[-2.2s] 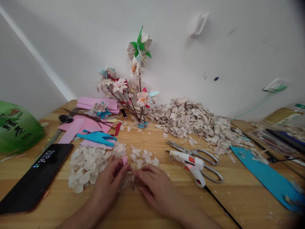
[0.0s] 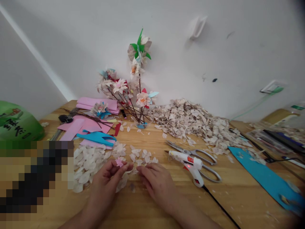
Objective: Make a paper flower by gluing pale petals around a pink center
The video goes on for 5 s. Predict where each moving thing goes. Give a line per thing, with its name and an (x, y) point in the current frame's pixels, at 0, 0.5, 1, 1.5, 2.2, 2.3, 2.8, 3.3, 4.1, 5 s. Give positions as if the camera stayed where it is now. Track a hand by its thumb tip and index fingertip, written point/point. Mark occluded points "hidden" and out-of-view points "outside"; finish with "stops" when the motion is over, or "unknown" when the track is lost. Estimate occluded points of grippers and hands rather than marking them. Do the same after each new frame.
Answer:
pink paper flower center: (119, 163) (125, 170) (125, 170) (124, 171) (126, 172) (126, 172) (129, 174) stops
white hot glue gun: (189, 163) (189, 163) (189, 163) (189, 162) (191, 182) (191, 183) (183, 190) (181, 190) (181, 192) (187, 160)
left hand: (129, 165)/(126, 166) (136, 170)/(129, 176) (138, 170)/(129, 176) (138, 170)/(131, 178) (139, 171)/(131, 178) (140, 171)/(132, 178) (141, 173)/(133, 182) (142, 173)/(135, 180) (143, 173)/(135, 181) (143, 175)/(135, 183)
right hand: (143, 175)/(136, 171) (146, 175)/(139, 170) (151, 176)/(143, 170) (199, 185)/(204, 185) unknown

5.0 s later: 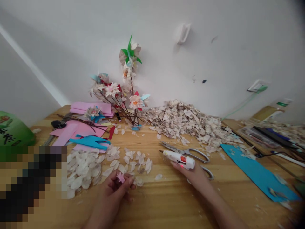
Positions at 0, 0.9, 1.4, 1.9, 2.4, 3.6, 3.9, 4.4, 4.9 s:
pink paper flower center: (121, 177) (125, 183) (127, 186) (129, 188) (130, 190) (133, 220) (133, 220) (133, 219) (133, 216)
pale petal: (133, 177) (137, 191) (138, 195) (140, 200) (143, 203) (138, 204) (136, 206) (135, 208) (136, 204)
left hand: (135, 176)/(127, 185) (136, 184)/(126, 191) (138, 187)/(129, 194) (139, 189)/(130, 196) (139, 192)/(132, 197) (135, 218)/(144, 198) (136, 217)/(144, 196) (138, 216)/(146, 192) (136, 215)/(143, 193)
right hand: (174, 162)/(175, 158) (141, 193)/(135, 169) (142, 198)/(134, 176) (142, 207)/(136, 179) (146, 203)/(139, 178) (140, 212)/(150, 193) (138, 213)/(147, 196) (138, 215)/(148, 202) (140, 211)/(147, 199)

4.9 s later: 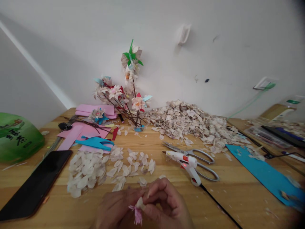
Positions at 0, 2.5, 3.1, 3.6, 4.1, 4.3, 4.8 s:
pink paper flower center: (137, 215) (136, 215) (139, 209) (133, 180) (134, 182) stops
pale petal: (139, 203) hidden (142, 200) (138, 175) (139, 178) stops
left hand: (140, 214)/(146, 193) (136, 214)/(142, 193) (136, 207)/(143, 193) (135, 187)/(136, 175) unknown

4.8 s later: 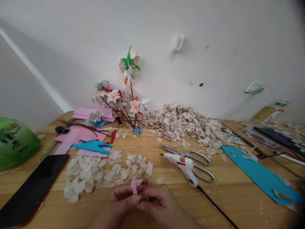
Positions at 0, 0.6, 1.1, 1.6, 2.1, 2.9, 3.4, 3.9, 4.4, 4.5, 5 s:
pink paper flower center: (134, 186) (136, 193) (137, 208) (138, 212) (141, 206) (102, 158) (111, 167) (111, 171) (114, 170) (115, 170) (120, 183)
pale petal: (139, 182) (140, 185) (138, 196) (139, 204) (142, 195) hidden hidden (113, 166) (117, 170) (118, 171) (122, 176)
left hand: (137, 196)/(141, 187) (140, 205)/(142, 192) (140, 206)/(146, 203) (143, 212)/(144, 207) (142, 206)/(144, 201) (109, 159)/(107, 161) (117, 170)/(115, 170) (120, 171)/(118, 165) (122, 173)/(121, 169) (123, 173)/(122, 169) (121, 179)/(123, 175)
right hand: (135, 205)/(131, 208) (136, 203)/(131, 205) (135, 206)/(134, 207) (138, 206)/(133, 211) (137, 201)/(133, 209) (160, 184)/(157, 183) (157, 169)/(150, 167) (149, 167)/(144, 168) (149, 168)/(148, 164) (148, 171)/(145, 167) (142, 169)/(137, 169)

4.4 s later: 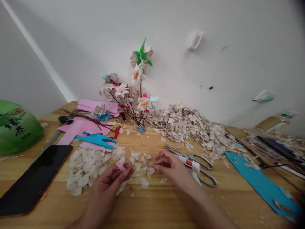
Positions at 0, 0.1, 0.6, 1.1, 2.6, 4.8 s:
pink paper flower center: (121, 166) (122, 166) (125, 179) (125, 170) (131, 178) (128, 170)
white hot glue gun: (190, 164) (190, 164) (190, 164) (190, 164) (190, 164) (190, 174)
pale petal: (123, 167) (124, 168) (128, 172) (127, 165) hidden (129, 164)
pale petal: hidden hidden hidden (147, 165) (142, 184) (138, 172)
left hand: (130, 170)/(128, 165) (130, 170)/(128, 166) (127, 176)/(128, 172) (134, 174)/(128, 175) (138, 182)/(131, 188) (138, 172)/(128, 178)
right hand: (154, 167)/(154, 162) (153, 170)/(150, 166) (146, 167)/(141, 166) (151, 162)/(154, 157) (144, 189)/(152, 175) (180, 178)/(177, 175)

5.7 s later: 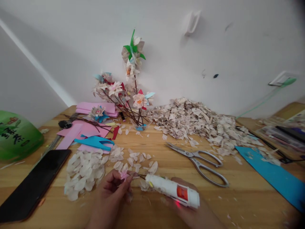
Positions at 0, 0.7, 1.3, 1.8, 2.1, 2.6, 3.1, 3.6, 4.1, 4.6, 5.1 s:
pink paper flower center: (124, 174) (123, 175) (124, 176) (124, 176) (124, 175) (126, 180) (140, 195) (143, 202) (144, 214) outside outside
white hot glue gun: (173, 190) (172, 191) (173, 192) (172, 191) (181, 178) (184, 160) (188, 162) stops
pale petal: (125, 168) (125, 168) (125, 169) (125, 169) (125, 168) (128, 172) (143, 188) (146, 195) (150, 206) hidden hidden
pale petal: (135, 175) (135, 175) (135, 176) (135, 176) (134, 175) (136, 180) (144, 180) (153, 180) (163, 180) (153, 216) (152, 219)
left hand: (133, 175)/(125, 182) (133, 176)/(125, 183) (133, 176)/(126, 182) (134, 177)/(125, 182) (133, 177)/(126, 183) (137, 182)/(127, 190) (145, 197)/(136, 203) (150, 211)/(139, 210) (144, 203)/(146, 209) (149, 218)/(162, 224) (152, 226)/outside
right hand: (161, 199)/(170, 201) (161, 201)/(170, 201) (162, 201)/(173, 203) (163, 200)/(173, 204) (172, 182)/(170, 178) (178, 162)/(177, 159) (174, 184)/(171, 168) (156, 202)/(145, 196) (167, 178)/(172, 162) (160, 213)/(166, 184) (160, 215)/(165, 189)

